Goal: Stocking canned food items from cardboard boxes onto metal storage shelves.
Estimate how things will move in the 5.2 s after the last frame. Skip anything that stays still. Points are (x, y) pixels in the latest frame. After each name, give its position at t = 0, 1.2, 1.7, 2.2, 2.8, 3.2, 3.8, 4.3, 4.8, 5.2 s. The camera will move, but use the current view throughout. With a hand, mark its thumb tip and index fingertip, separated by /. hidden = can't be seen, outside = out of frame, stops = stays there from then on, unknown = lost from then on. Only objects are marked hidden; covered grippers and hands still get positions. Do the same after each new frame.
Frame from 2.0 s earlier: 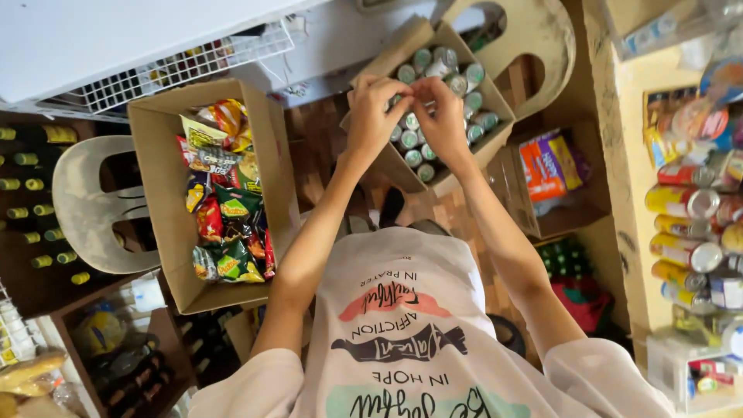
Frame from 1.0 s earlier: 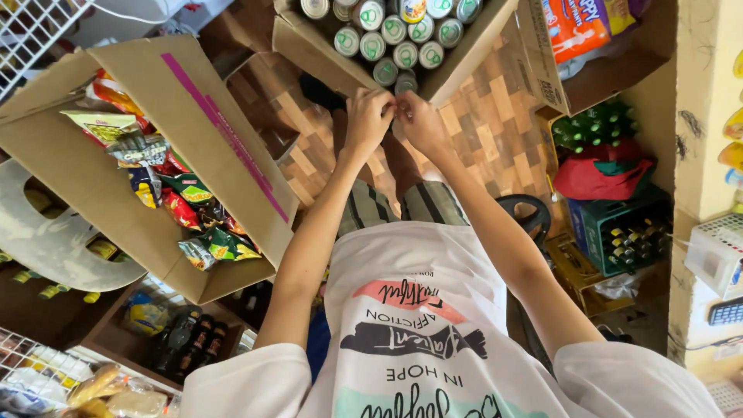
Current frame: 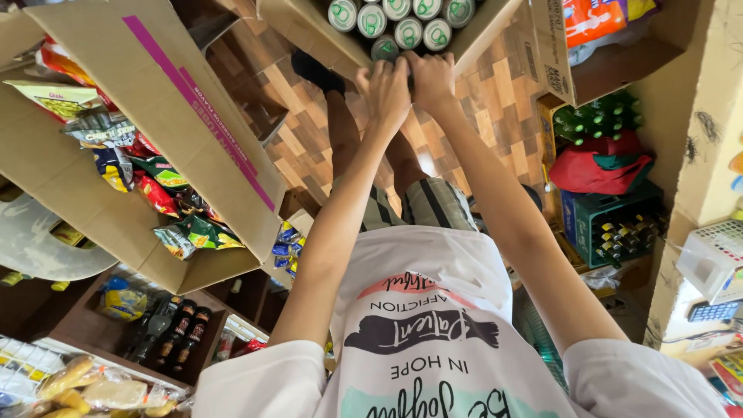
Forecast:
yellow and red Argentina can: hidden hidden hidden hidden outside (418, 77) (388, 131) (390, 135) (399, 136) (407, 135)
left hand: (399, 78)/(402, 68) (407, 86)/(406, 53) (407, 16)/outside outside (437, 8)/outside (424, 136)/(383, 53) (399, 195)/(332, 116) (400, 195)/(335, 110) (406, 187)/(342, 93) (413, 190)/(352, 93)
right hand: (410, 82)/(408, 64) (419, 85)/(413, 48) outside outside outside (452, 70)/(451, 19) (411, 157)/(410, 58) (412, 170)/(410, 66) (418, 178)/(408, 74) (426, 174)/(423, 64)

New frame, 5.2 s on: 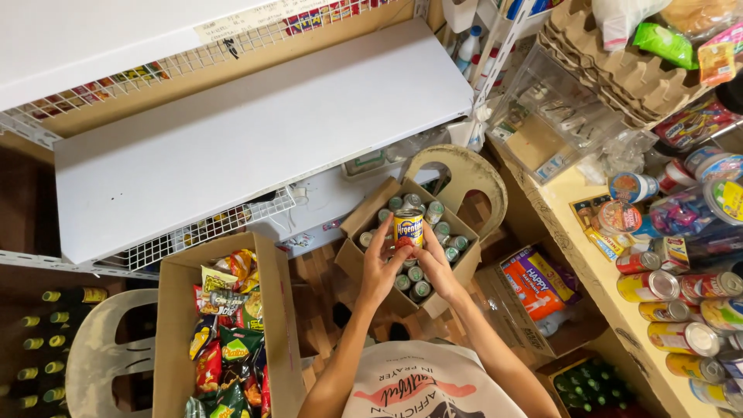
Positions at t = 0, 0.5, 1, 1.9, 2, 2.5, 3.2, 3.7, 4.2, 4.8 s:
yellow and red Argentina can: (407, 231) (406, 233) (401, 226) (367, 204) (334, 188) (24, 49) outside outside outside outside
left hand: (410, 247)/(391, 214) (406, 246)/(389, 214) (403, 242)/(384, 209) (375, 226)/(346, 191) (346, 210)/(311, 170) (96, 94)/outside outside outside outside outside
right hand: (415, 249)/(412, 216) (412, 244)/(411, 217) (408, 238)/(409, 211) (383, 221)/(385, 187) (357, 206)/(355, 162) (126, 84)/outside outside outside outside outside

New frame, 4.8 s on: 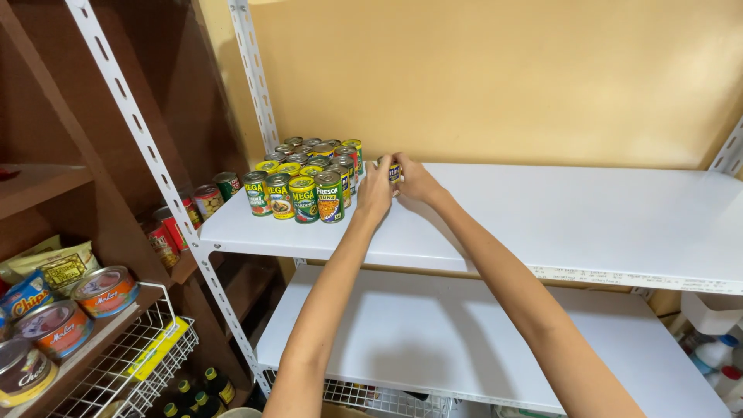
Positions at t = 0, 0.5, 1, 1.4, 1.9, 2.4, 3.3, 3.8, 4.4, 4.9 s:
yellow and red Argentina can: (392, 173) (385, 161) (379, 158) (379, 157) (377, 156) (380, 155) (392, 161) hidden hidden hidden
left hand: (391, 186)/(390, 153) (389, 181)/(381, 148) (384, 187)/(384, 160) (384, 185)/(382, 160) (383, 182)/(380, 161) (385, 183)/(380, 160) (467, 197)/(467, 194) (623, 385)/(621, 382) outside outside
right hand: (392, 187)/(391, 158) (389, 178)/(382, 151) (381, 168)/(382, 145) (385, 172)/(387, 150) (385, 174)/(385, 150) (390, 180)/(387, 153) (476, 200)/(476, 198) (634, 399)/(632, 388) outside outside

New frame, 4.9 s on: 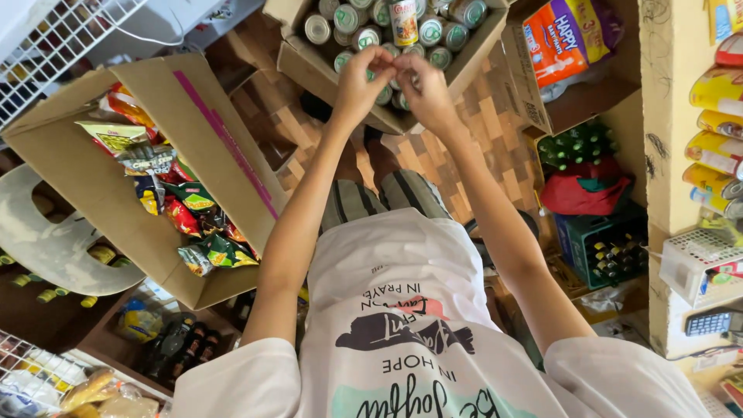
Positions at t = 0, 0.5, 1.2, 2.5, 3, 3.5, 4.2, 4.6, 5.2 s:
yellow and orange Argentina can: hidden hidden hidden (376, 68) (371, 87) (190, 147) hidden hidden hidden
left hand: (396, 69)/(394, 61) (346, 51)/(336, 20) (326, 6)/outside (367, 89)/(334, 32) (364, 154)/(319, 79) (203, 273)/(51, 194) unknown
right hand: (399, 76)/(395, 63) (357, 65)/(350, 34) (340, 24)/outside (381, 92)/(386, 35) (382, 130)/(387, 59) (232, 214)/(173, 106) unknown

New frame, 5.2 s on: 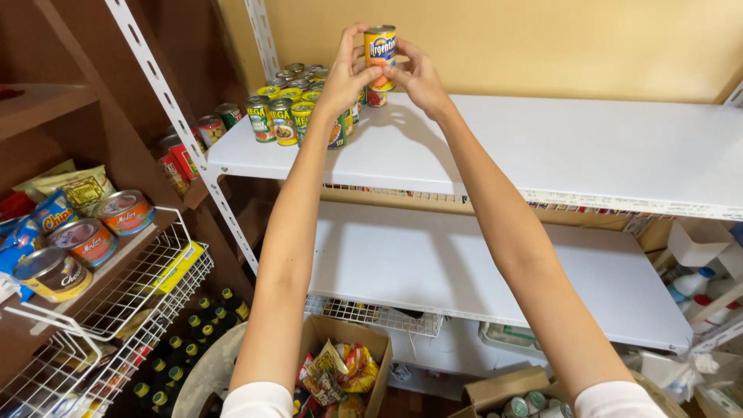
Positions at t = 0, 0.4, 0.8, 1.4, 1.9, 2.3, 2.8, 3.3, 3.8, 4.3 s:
yellow and orange Argentina can: (380, 57) (373, 79) (373, 97) (379, 100) (374, 101) (374, 100) (375, 100) (375, 100) (382, 99) (382, 99)
left hand: (378, 69)/(365, 23) (377, 89)/(365, 52) (362, 91)/(366, 77) (363, 86)/(376, 86) (363, 92)/(369, 95) (363, 92)/(371, 94) (362, 91)/(372, 91) (363, 91)/(371, 92) (389, 70)/(392, 61) (464, 153)/(460, 149)
right hand: (385, 69)/(387, 39) (379, 92)/(380, 53) (380, 108)/(381, 74) (382, 111)/(384, 82) (383, 112)/(383, 77) (384, 111)/(380, 76) (386, 110)/(381, 75) (385, 109)/(385, 73) (394, 68)/(391, 58) (473, 153)/(470, 145)

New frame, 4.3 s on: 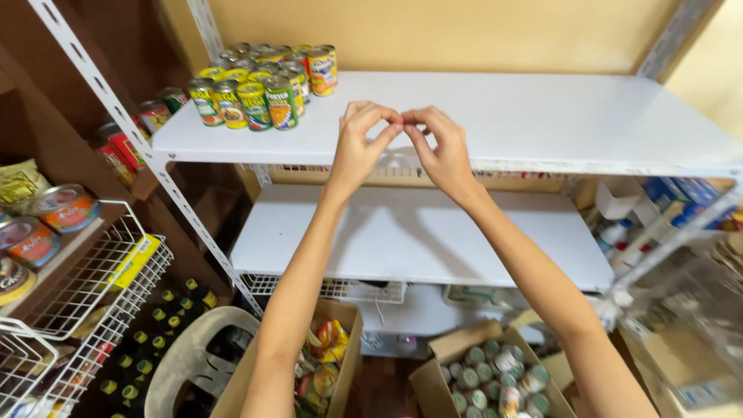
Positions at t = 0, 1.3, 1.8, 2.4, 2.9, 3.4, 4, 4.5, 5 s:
left hand: (400, 125)/(397, 121) (540, 362)/(541, 356) (562, 377)/(558, 370) (543, 384)/(538, 380) outside outside outside/(466, 410) outside/(465, 407) outside
right hand: (409, 125)/(405, 117) (547, 367)/(548, 357) (564, 381)/(562, 371) (542, 390)/(540, 383) outside outside outside outside outside

